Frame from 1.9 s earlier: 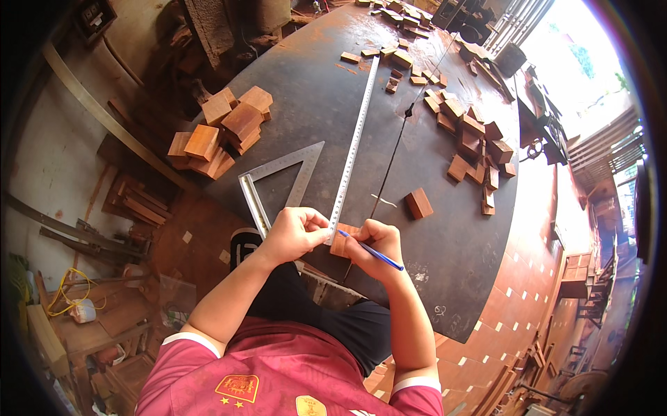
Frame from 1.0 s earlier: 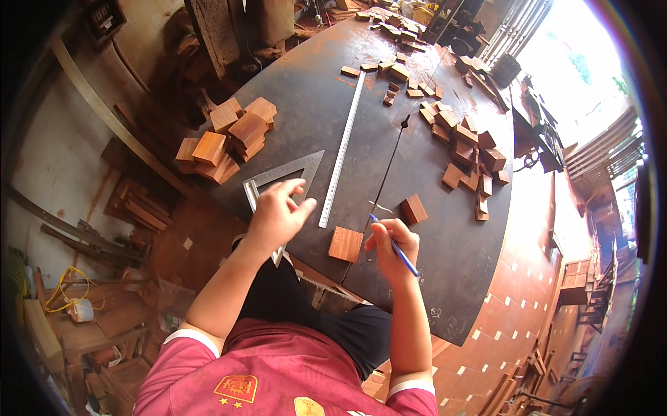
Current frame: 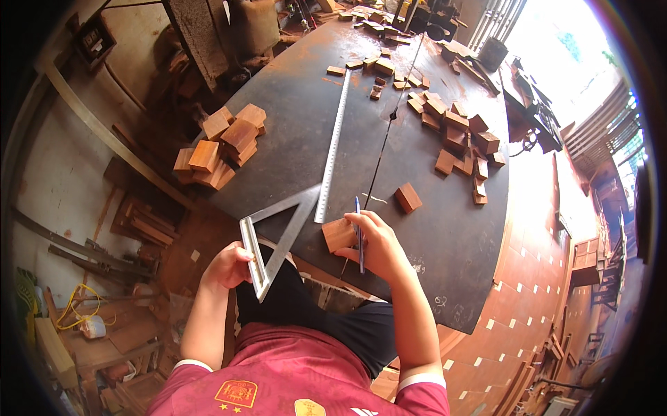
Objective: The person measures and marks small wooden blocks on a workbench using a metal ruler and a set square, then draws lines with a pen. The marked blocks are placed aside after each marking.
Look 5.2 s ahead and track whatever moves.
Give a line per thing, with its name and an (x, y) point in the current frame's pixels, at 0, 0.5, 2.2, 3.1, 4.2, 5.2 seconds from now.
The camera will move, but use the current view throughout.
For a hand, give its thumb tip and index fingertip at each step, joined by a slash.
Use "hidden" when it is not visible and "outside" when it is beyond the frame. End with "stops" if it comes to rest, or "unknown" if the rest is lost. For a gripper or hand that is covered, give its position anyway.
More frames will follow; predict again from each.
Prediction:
triangular metal set square: (276, 231) (299, 219) (312, 222) (313, 221) (290, 209) (285, 187)
square wooden block: (340, 235) (335, 232) (328, 234) (328, 234) (328, 234) (321, 234)
blue pen: (360, 235) (360, 235) (368, 243) (367, 243) (388, 245) (378, 229)
left hand: (249, 255)/(258, 256) (285, 255)/(293, 257) (299, 253)/(303, 260) (297, 254)/(302, 260) (272, 239)/(278, 244) (313, 250)/(323, 213)
right hand: (338, 253)/(348, 217) (337, 244)/(346, 217) (347, 231)/(353, 233) (347, 231)/(353, 234) (362, 238)/(368, 241) (362, 219)/(365, 222)

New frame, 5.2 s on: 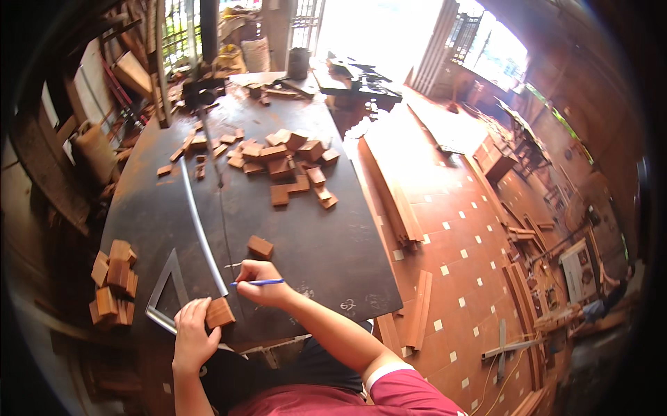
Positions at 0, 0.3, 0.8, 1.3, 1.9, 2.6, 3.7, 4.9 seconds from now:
square wooden block: (218, 313) (218, 311) (215, 315) (219, 313) (208, 308) (193, 305) hidden hidden
blue pen: (257, 283) (257, 280) (258, 279) (258, 279) (273, 274) (276, 272) (274, 269) (271, 273)
left hand: (222, 328)/(208, 297) (217, 331)/(204, 298) (219, 329)/(203, 301) (225, 328)/(217, 304) (188, 313)/(189, 296) (184, 315)/(196, 301) (239, 290)/(227, 278) (226, 284)/(225, 277)
right hand: (239, 283)/(244, 284) (239, 282)/(244, 281) (240, 280)/(245, 281) (240, 280)/(244, 279) (251, 274)/(253, 274) (254, 273)/(257, 273) (250, 265)/(252, 264) (247, 268)/(249, 267)

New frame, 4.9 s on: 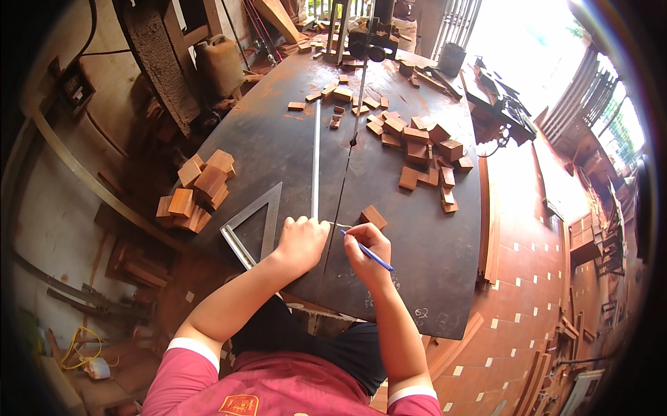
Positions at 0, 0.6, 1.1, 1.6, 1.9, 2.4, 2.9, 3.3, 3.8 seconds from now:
long metal ruler: (316, 171) (316, 171) (316, 171) (315, 163) (280, 140) (255, 175) (266, 190) (277, 200) (293, 202)
square wooden block: hidden hidden (295, 259) (295, 259) (295, 259) (295, 259) (291, 257) (297, 261) (290, 274)
blue pen: (367, 251) (369, 249) (368, 250) (364, 250) (364, 250) (353, 257) (309, 264) (317, 262) (315, 272)
left hand: (314, 240)/(317, 234) (314, 238)/(315, 229) (314, 238)/(317, 233) (312, 232)/(316, 224) (242, 189)/(239, 174) (210, 243)/(215, 237) (238, 268)/(242, 262) (258, 284)/(262, 273) (280, 285)/(280, 273)
right hand: (347, 235)/(348, 235) (349, 232)/(351, 231) (349, 232)/(350, 232) (346, 232)/(347, 231) (347, 232)/(349, 232) (325, 246)/(335, 244) (284, 274)/(309, 247) (311, 275)/(302, 246) (308, 289)/(297, 257)

